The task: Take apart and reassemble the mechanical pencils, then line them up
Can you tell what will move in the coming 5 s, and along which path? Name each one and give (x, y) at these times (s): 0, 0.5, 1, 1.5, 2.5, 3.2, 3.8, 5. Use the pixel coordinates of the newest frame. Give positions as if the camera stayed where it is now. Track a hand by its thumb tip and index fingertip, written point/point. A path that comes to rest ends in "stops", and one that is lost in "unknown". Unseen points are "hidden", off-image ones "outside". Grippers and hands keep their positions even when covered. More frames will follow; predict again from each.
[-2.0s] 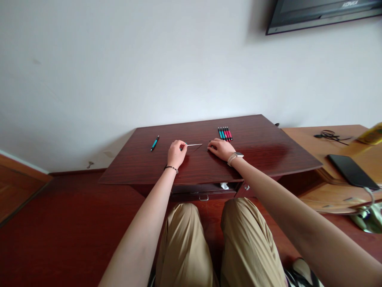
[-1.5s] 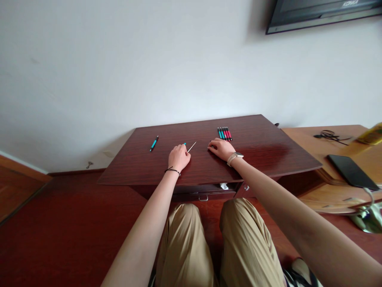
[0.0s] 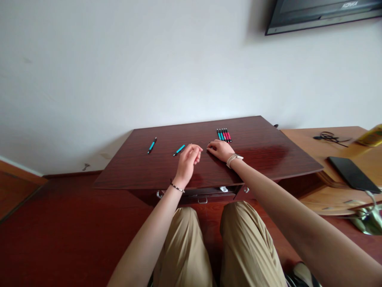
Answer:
black pencil grip section: hidden hidden hidden hidden hidden hidden (209, 140) (202, 146)
right hand: (208, 149)/(208, 149) (208, 148)/(208, 149) (207, 149)/(207, 150) (207, 150)/(206, 150) (206, 149)/(206, 150) (207, 148)/(206, 149) (210, 146)/(209, 141) (206, 149)/(206, 148)

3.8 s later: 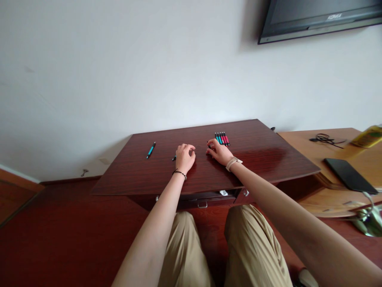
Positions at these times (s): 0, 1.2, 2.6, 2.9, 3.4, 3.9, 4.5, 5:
black pencil grip section: (208, 144) (202, 150) (199, 152) stops
left hand: (191, 152)/(195, 150) (196, 150)/(198, 152) (195, 148)/(193, 156) (196, 147)/(193, 156) (195, 149)/(193, 155) (196, 148)/(193, 155) (195, 148)/(193, 155) (196, 147)/(191, 157)
right hand: (209, 150)/(208, 145) (206, 153)/(205, 152) (203, 155)/(207, 157) stops

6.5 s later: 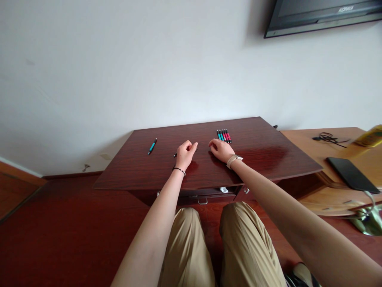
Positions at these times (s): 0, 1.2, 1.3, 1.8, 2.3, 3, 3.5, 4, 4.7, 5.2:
left hand: (196, 144)/(190, 152) (202, 153)/(204, 153) (202, 153)/(204, 152) (204, 152)/(204, 153) (206, 150)/(204, 153) (204, 150)/(204, 150) (205, 149)/(206, 148) (204, 149)/(204, 149) (204, 148)/(206, 147) (204, 146)/(204, 148)

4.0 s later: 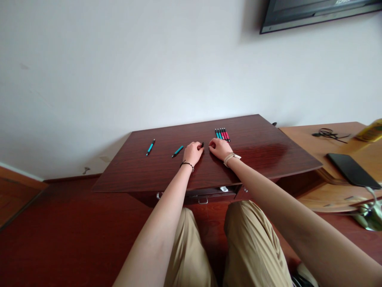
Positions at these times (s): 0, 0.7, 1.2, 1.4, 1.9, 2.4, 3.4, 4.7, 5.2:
left hand: (203, 149)/(203, 149) (202, 148)/(204, 147) (202, 145)/(203, 148) (202, 145)/(204, 146) (198, 145)/(201, 145) (201, 148)/(204, 145) (203, 149)/(202, 149) (199, 147)/(200, 139) (174, 147)/(176, 141)
right hand: (211, 147)/(210, 147) (211, 147)/(209, 146) (211, 147)/(210, 146) (211, 147)/(210, 146) (211, 147)/(210, 146) (212, 147)/(210, 146) (211, 147)/(211, 146) (211, 140)/(211, 138) (214, 136)/(214, 136)

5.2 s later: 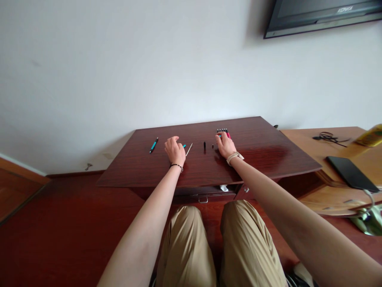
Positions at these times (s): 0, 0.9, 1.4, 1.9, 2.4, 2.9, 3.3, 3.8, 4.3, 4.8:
left hand: (177, 145)/(179, 139) (186, 152)/(186, 155) (188, 153)/(188, 156) (187, 153)/(187, 155) (187, 152)/(186, 155) (176, 151)/(176, 148) (177, 151)/(178, 151) (176, 150)/(177, 151) (197, 155)/(201, 149) (198, 155)/(200, 150)

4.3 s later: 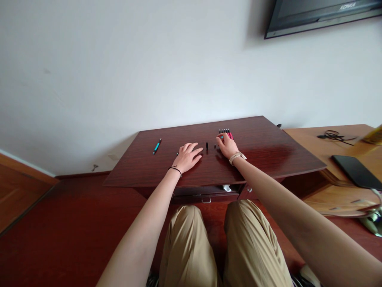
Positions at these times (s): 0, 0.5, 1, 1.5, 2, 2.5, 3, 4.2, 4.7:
left hand: (200, 156)/(203, 150) (201, 156)/(203, 150) (200, 155)/(202, 150) (178, 150)/(178, 145) (180, 150)/(181, 150) (175, 149)/(176, 148) (173, 151)/(174, 150) (183, 150)/(189, 148) (184, 149)/(188, 151)

